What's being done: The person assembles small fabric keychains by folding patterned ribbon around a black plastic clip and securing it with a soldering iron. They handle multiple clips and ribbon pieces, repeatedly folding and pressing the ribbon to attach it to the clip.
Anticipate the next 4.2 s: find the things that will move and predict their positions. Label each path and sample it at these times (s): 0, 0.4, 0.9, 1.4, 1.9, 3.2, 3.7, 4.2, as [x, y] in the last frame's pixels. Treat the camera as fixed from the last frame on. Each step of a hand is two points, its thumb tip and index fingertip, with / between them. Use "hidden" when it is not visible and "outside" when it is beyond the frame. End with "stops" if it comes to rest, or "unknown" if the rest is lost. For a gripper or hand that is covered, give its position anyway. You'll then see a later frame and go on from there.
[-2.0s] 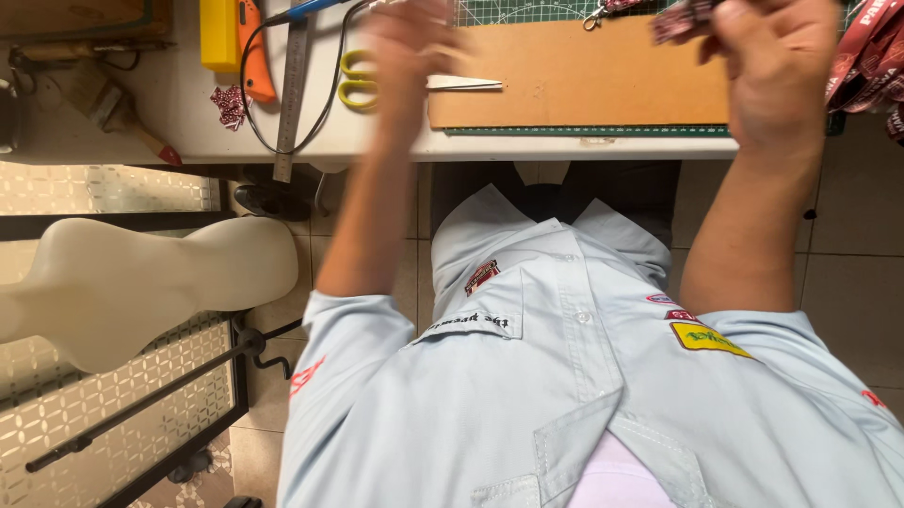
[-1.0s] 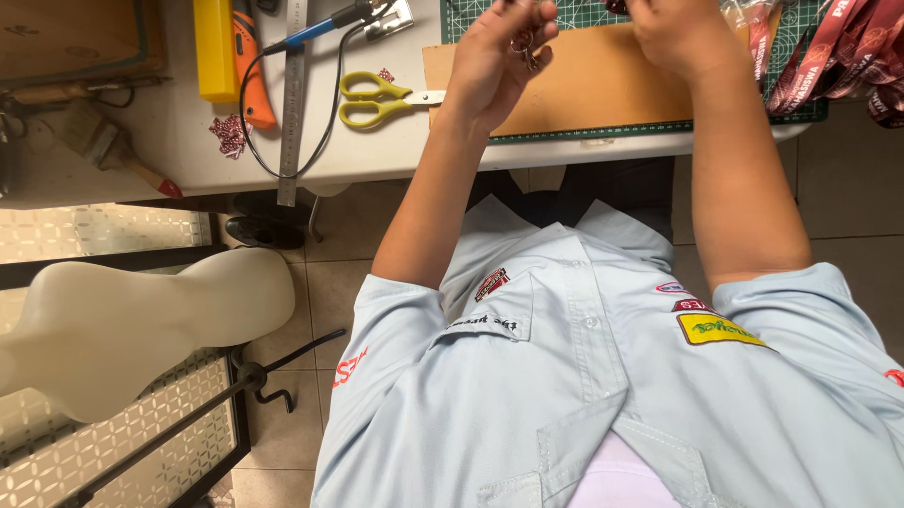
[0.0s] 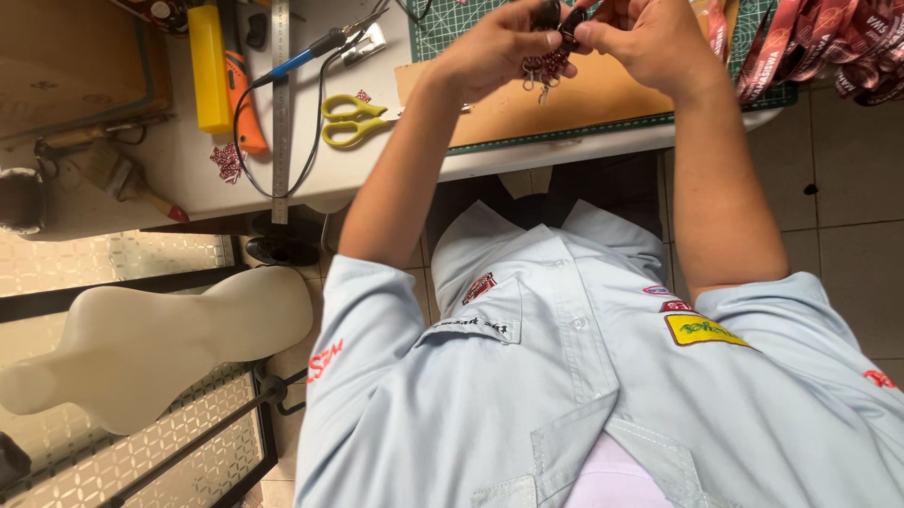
patterned ribbon keychain with black clip and metal hook: [542, 42] [532, 42] [525, 44] [511, 27] [489, 37] [585, 99] [610, 80] [624, 100]
patterned ribbon keychain with black clip and metal hook: [571, 28] [579, 32] [559, 48] [580, 55] [580, 83] [695, 75] [689, 75] [700, 92]
left hand: [559, 27]/[578, 28] [556, 19]/[571, 30] [541, 13]/[548, 23] outside/[496, 29] outside/[488, 8] [576, 121]/[588, 68] [591, 100]/[576, 82] [600, 114]/[612, 93]
right hand: [583, 31]/[578, 19] [604, 9]/[602, 19] [583, 35]/[586, 27] [593, 43]/[607, 34] [606, 86]/[612, 58] [623, 94]/[628, 70] [635, 92]/[639, 50] [626, 106]/[635, 75]

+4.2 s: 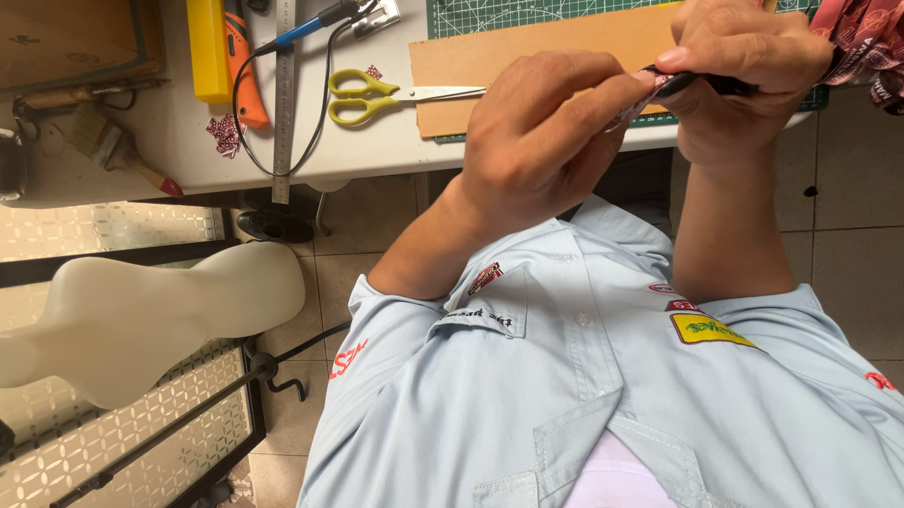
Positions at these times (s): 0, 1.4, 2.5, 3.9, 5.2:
patterned ribbon keychain with black clip and metal hook: [653, 89] [631, 85] [566, 14] [585, 37] outside
patterned ribbon keychain with black clip and metal hook: [730, 85] [734, 76] [635, 26] [575, 75] [596, 8]
left hand: [628, 102]/[647, 78] [615, 110]/[601, 64] [547, 41]/outside [566, 45]/[559, 30] outside
right hand: [651, 96]/[662, 65] [664, 90]/[677, 30] [677, 21]/outside [588, 43]/[615, 41] [609, 7]/outside

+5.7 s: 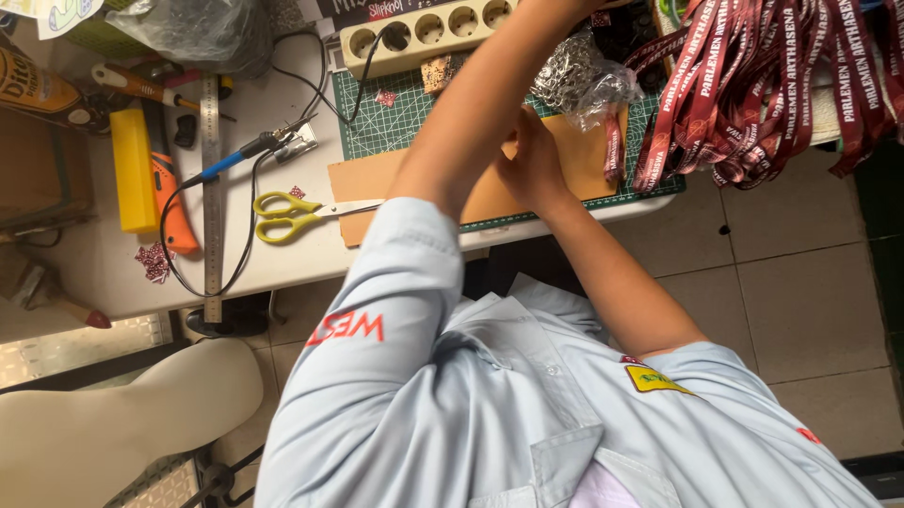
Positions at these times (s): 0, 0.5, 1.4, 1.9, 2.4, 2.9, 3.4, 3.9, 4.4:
black plastic clip: hidden hidden [491, 184] [517, 152] [507, 109] outside [451, 24] [447, 22] [442, 29]
red patterned ribbon strip with white back: hidden hidden hidden hidden hidden outside [377, 84] [396, 24] [404, 48]
right hand: [484, 143]/[495, 118] [504, 135]/[524, 102] [480, 192]/[493, 179] [516, 167]/[534, 155] [513, 112]/[525, 101] [451, 8]/outside [453, 40]/[466, 26] [452, 43]/[467, 23] [449, 42]/[458, 21]

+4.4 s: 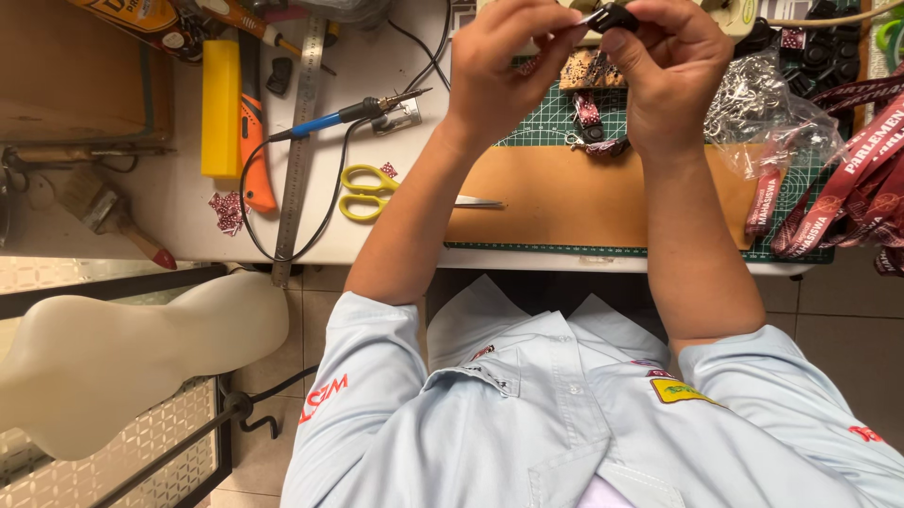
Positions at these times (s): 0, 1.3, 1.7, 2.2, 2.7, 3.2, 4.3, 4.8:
black plastic clip: [610, 17] [623, 60] [620, 5] [612, 8] [595, 22] [589, 27] [599, 38] [599, 27]
left hand: [575, 30]/[572, 17] [564, 16]/outside [572, 28]/outside [574, 24]/outside [576, 29]/[578, 16] [581, 35]/outside [589, 39]/[588, 30] [586, 31]/[575, 21]
right hand: [613, 32]/[629, 12] [639, 37]/[602, 33] [628, 18]/outside [609, 24]/[625, 6] [585, 40]/[602, 30] [583, 43]/[598, 39] [605, 40]/[615, 32] [594, 37]/[603, 30]

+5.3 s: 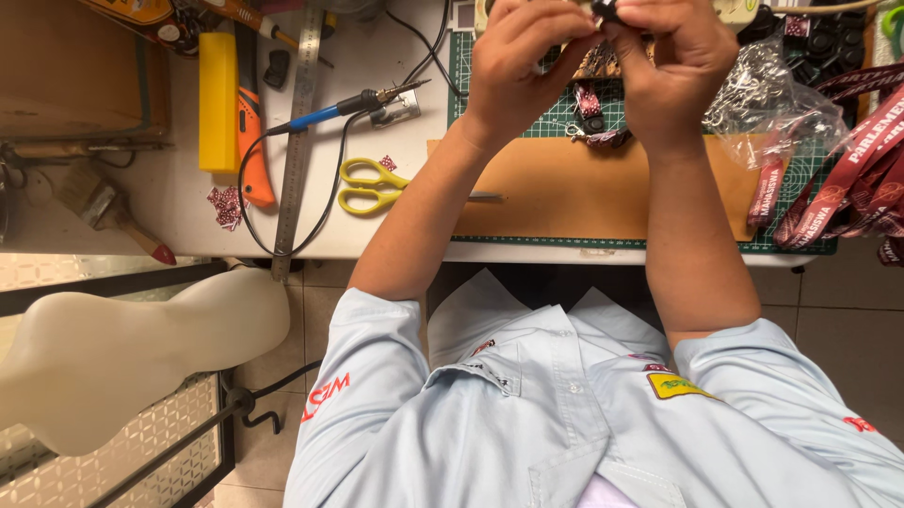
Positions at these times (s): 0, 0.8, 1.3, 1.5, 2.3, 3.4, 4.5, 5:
black plastic clip: [606, 8] [585, 35] [596, 53] [614, 55] [600, 26] [611, 13] [644, 57] [620, 37]
red patterned ribbon strip with white back: [593, 23] [607, 66] [642, 66] [663, 44] [622, 18] [614, 36] hidden hidden
left hand: [595, 35]/[587, 20] [565, 26]/[572, 14] [567, 67]/[586, 48] [579, 80]/[597, 65] [582, 30]/[591, 10] [564, 7]/outside [642, 9]/[616, 33] [757, 92]/[797, 76]
right hand: [609, 15]/[628, 13] [603, 29]/[607, 18] [615, 48]/[617, 20] [637, 50]/[624, 20] [628, 22]/[616, 12] [618, 16]/[626, 2] [663, 12]/[648, 59] outside/[648, 24]

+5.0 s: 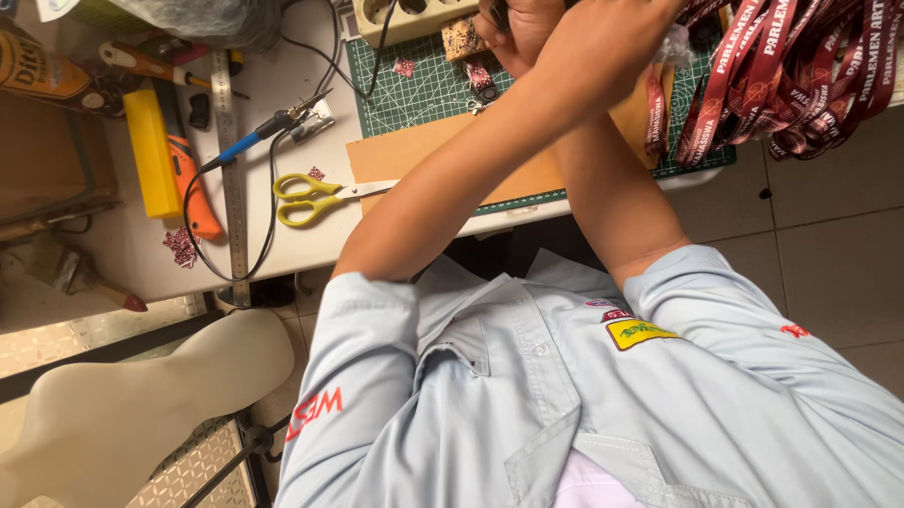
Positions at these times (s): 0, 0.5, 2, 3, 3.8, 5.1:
black plastic clip: [493, 11] [489, 14] [471, 33] [465, 33] [475, 31] outside
left hand: [625, 30]/[654, 6] [656, 8]/[654, 8] [634, 17]/outside outside/[647, 6] [630, 5]/[626, 2] outside

